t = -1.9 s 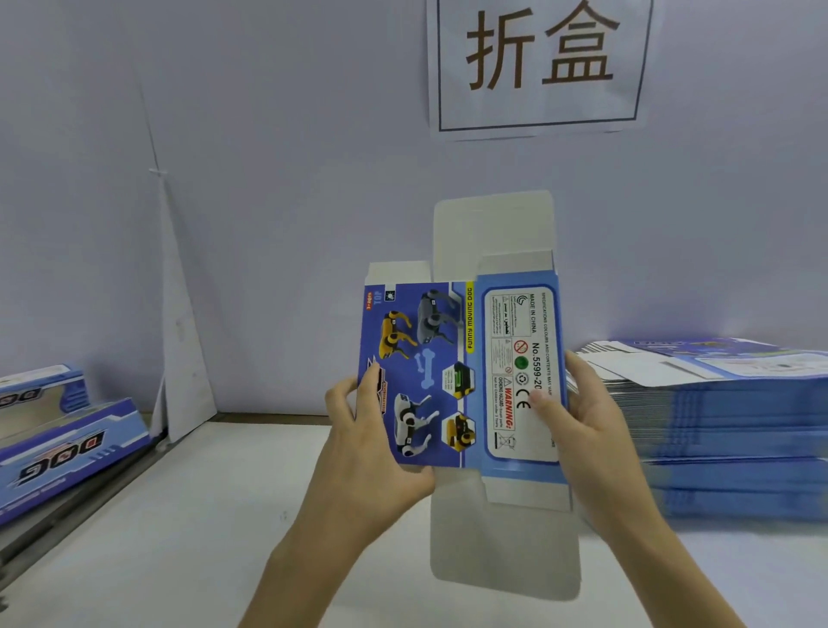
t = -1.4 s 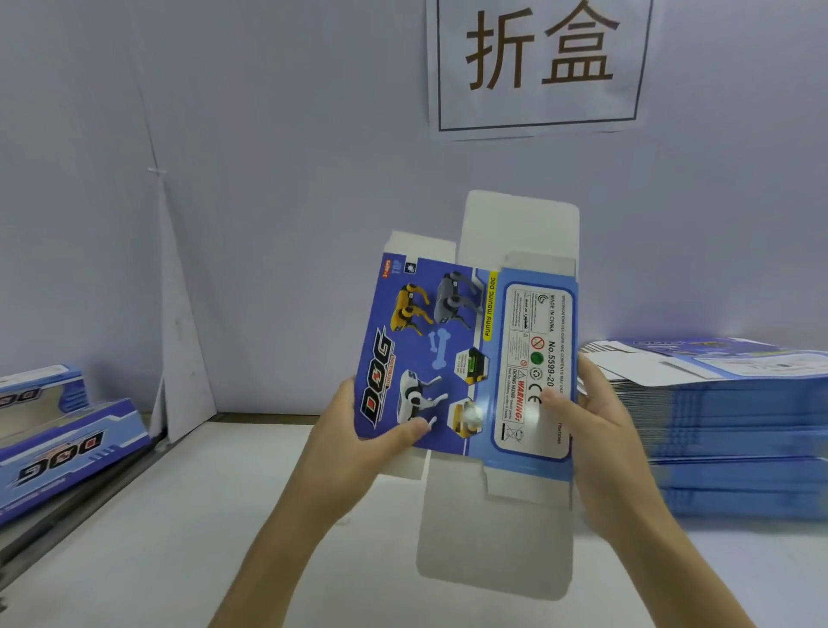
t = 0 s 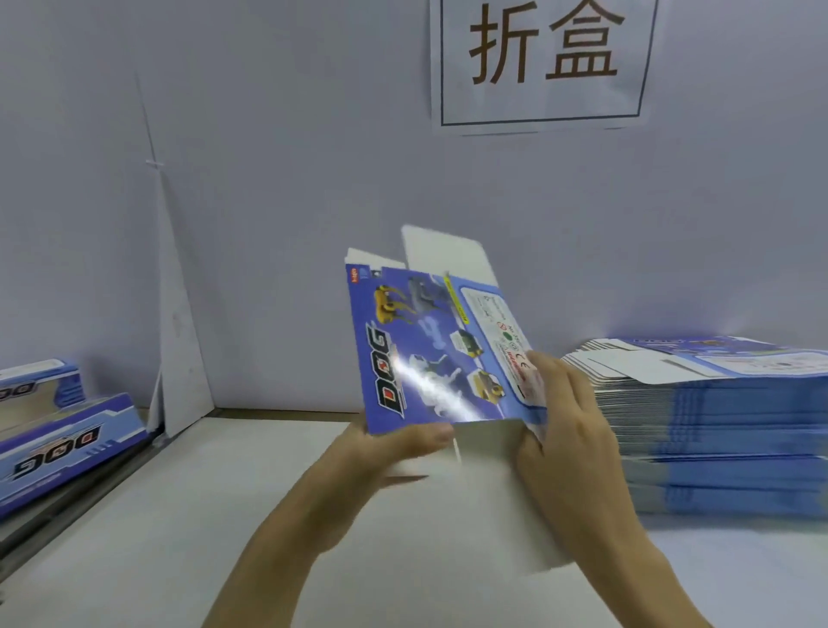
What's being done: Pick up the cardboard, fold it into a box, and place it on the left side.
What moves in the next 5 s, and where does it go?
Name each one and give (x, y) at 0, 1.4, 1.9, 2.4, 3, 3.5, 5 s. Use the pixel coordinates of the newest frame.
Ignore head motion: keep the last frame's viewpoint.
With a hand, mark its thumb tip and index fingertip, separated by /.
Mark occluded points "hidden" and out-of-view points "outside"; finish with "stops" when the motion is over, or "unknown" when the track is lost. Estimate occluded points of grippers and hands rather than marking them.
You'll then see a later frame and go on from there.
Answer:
blue robot dog toy box: (446, 363) (444, 411) (460, 409) (447, 413) (458, 409) (456, 465) (439, 388)
left hand: (452, 449)/(459, 393) (441, 474)/(416, 387) (400, 405)/(406, 398) (384, 402)/(382, 394) (395, 399)/(387, 377) (410, 462)/(422, 396) (415, 382)/(416, 362)
right hand: (531, 429)/(525, 356) (478, 394)/(465, 365) (524, 393)/(511, 398) (516, 398)/(494, 386) (523, 394)/(502, 385) (529, 420)/(551, 295) (458, 412)/(482, 325)

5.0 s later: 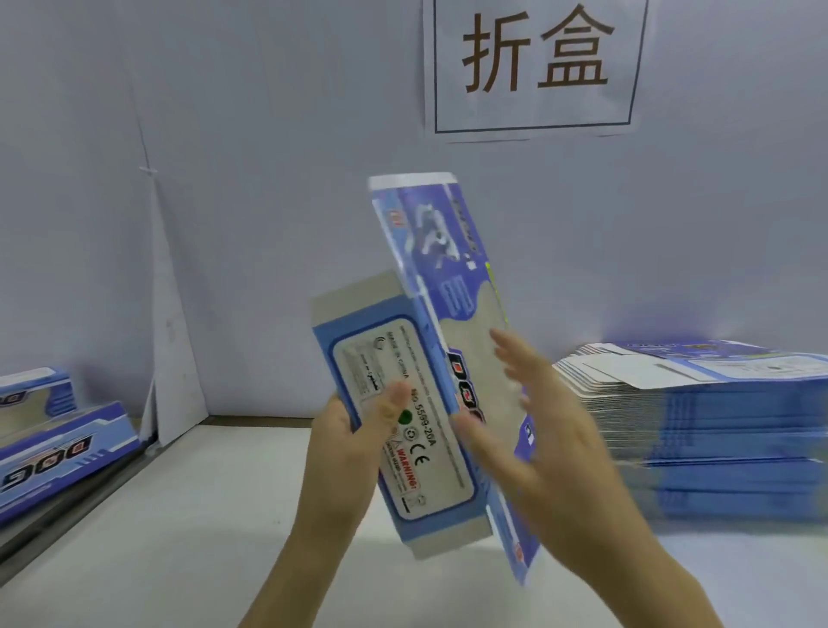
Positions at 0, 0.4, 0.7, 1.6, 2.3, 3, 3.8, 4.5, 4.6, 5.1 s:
blue robot dog toy box: (433, 395) (503, 417) (484, 467) (491, 470) (482, 468) (478, 476) (486, 449) (471, 432) (465, 387) (476, 402)
left hand: (409, 390)/(410, 370) (467, 423)/(409, 328) (436, 444)/(425, 367) (426, 479)/(417, 406) (411, 431)/(377, 311) (391, 407)/(385, 429) (490, 456)/(403, 309) (521, 517)/(349, 322) (486, 524)/(368, 324) (477, 494)/(409, 323)
right hand: (452, 420)/(476, 332) (491, 414)/(538, 315) (527, 439)/(563, 301) (557, 433)/(554, 356) (558, 404)/(533, 342) (547, 413)/(510, 350) (506, 392)/(521, 349) (529, 396)/(542, 353) (567, 366)/(609, 323) (546, 389)/(549, 389)

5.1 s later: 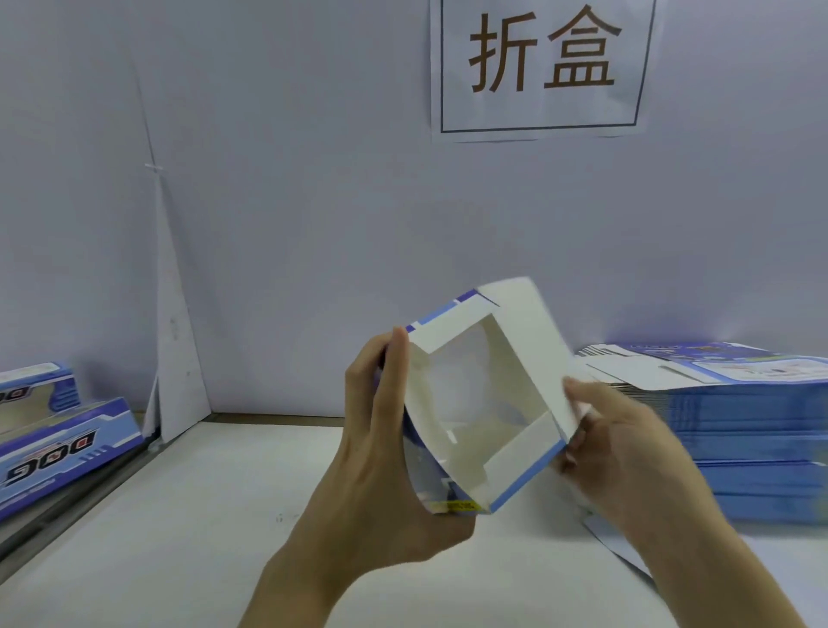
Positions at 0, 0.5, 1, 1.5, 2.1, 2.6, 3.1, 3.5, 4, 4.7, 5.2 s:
blue robot dog toy box: (481, 401) (498, 434) (443, 408) (444, 421) (447, 427) (409, 427) (417, 429) (439, 421) (475, 470) (491, 498) (491, 502)
left hand: (482, 494)/(417, 322) (507, 523)/(443, 327) (478, 519)/(429, 321) (466, 496)/(459, 347) (478, 511)/(462, 349) (505, 493)/(427, 314) (512, 498)/(438, 330) (515, 512)/(443, 336) (462, 438)/(375, 287) (416, 395)/(410, 401) (424, 402)/(422, 417)
right hand: (551, 389)/(555, 390) (573, 449)/(552, 423) (592, 352)/(604, 311) (620, 339)/(572, 342) (594, 353)/(560, 348) (486, 389)/(471, 343) (487, 397)/(462, 343) (453, 426)/(425, 356) (542, 389)/(524, 354) (538, 415)/(556, 411) (563, 418)/(532, 408)

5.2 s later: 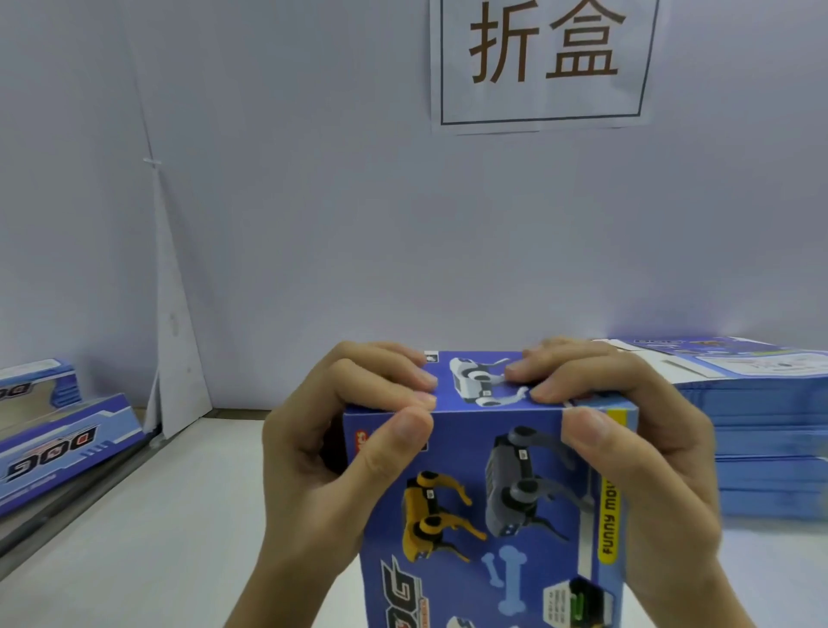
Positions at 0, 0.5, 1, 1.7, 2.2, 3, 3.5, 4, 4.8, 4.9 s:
blue robot dog toy box: (489, 499) (427, 434) (410, 438) (456, 490) (457, 491) (455, 490) (426, 495) (429, 513) (434, 513) (438, 512)
left hand: (420, 396)/(419, 412) (276, 338)/(289, 351) (476, 495)/(475, 364) (396, 404)/(413, 402) (385, 405)/(415, 407) (377, 424)/(419, 424) (399, 481)/(354, 439) (478, 534)/(373, 415) (487, 536)/(379, 412) (488, 533)/(389, 417)
right hand: (564, 412)/(532, 403) (517, 482)/(475, 372) (473, 468)/(462, 380) (523, 397)/(496, 411) (512, 389)/(483, 398) (512, 410)/(487, 404) (498, 426)/(495, 426) (491, 346)/(488, 339) (489, 479)/(495, 487) (491, 479)/(494, 488)

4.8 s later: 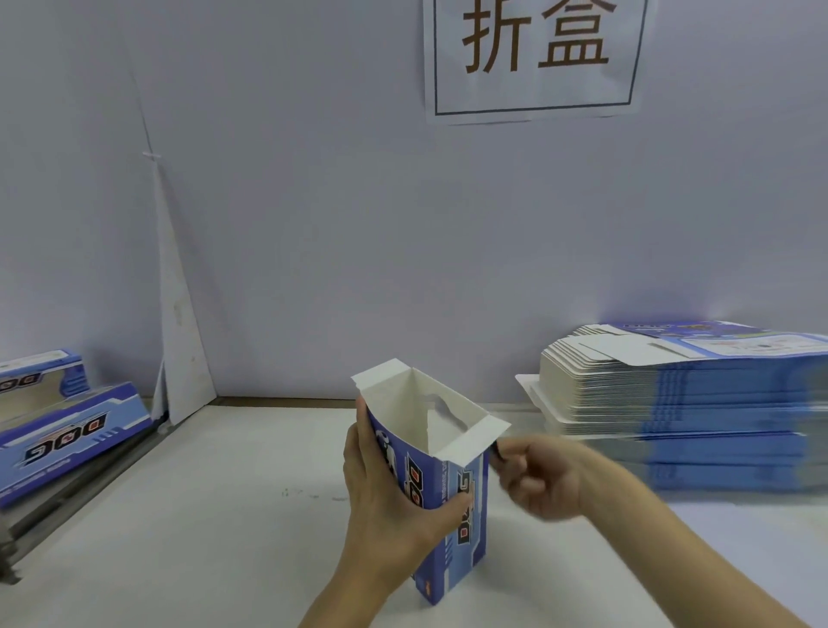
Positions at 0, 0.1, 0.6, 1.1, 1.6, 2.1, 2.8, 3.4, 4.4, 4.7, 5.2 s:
blue robot dog toy box: (430, 486) (433, 485) (433, 486) (433, 486) (418, 479) (466, 414) (451, 397) (425, 408) hidden hidden hidden
left hand: (478, 505)/(377, 393) (480, 502)/(386, 397) (481, 500)/(384, 396) (475, 494)/(378, 399) (479, 485)/(345, 400) (451, 406)/(421, 354) (414, 384)/(431, 389) (385, 419)/(399, 389) (487, 440)/(495, 447) (557, 388)/(555, 399) (570, 326)/(588, 397)
right hand: (482, 456)/(487, 462) (484, 455)/(487, 463) (503, 354)/(490, 334) (482, 348)/(477, 345) (495, 370)/(504, 313) (486, 421)/(483, 369) (488, 413)/(508, 333) (490, 396)/(477, 360) (534, 403)/(525, 386) (760, 319)/(771, 296) (801, 345)/outside

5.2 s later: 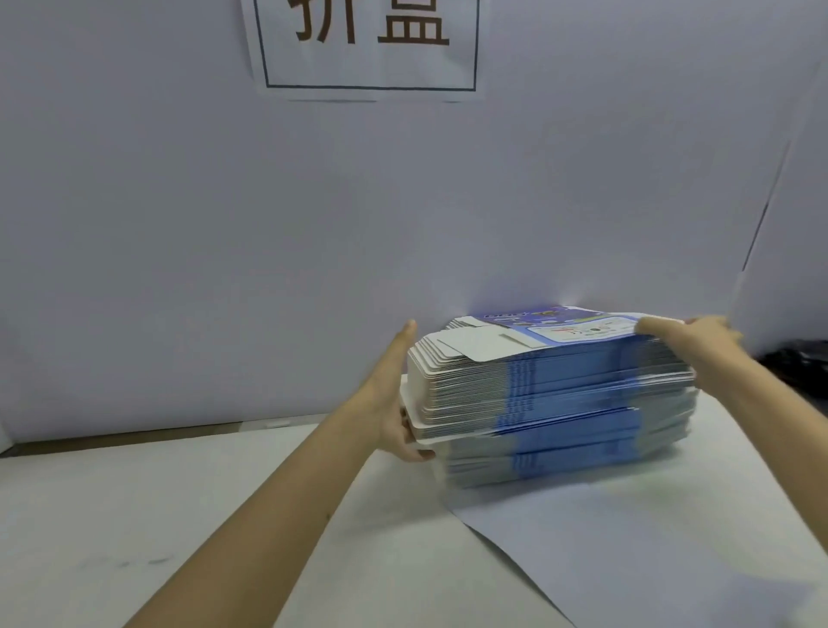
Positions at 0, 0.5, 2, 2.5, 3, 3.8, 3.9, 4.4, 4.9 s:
thick stack of flat blue cartons: (550, 369) (553, 372) (187, 561) (139, 592) outside stops
thin bunch of flat blue cartons: hidden hidden hidden (410, 526) (448, 220) (195, 500) (205, 492) (205, 492) hidden
flat blue robot dog carton: hidden hidden hidden hidden (456, 214) (232, 473) (235, 471) (185, 371) (236, 386)
left hand: (421, 323)/(447, 397) (462, 348)/(444, 397) unknown
right hand: (632, 325)/(698, 329) (648, 326)/(672, 339) (364, 462)/(432, 433) (414, 499)/(418, 485) (537, 217)/(549, 212) (338, 417)/(360, 443) (354, 401)/(369, 433) (377, 351)/(404, 324) (306, 384)/(316, 362)

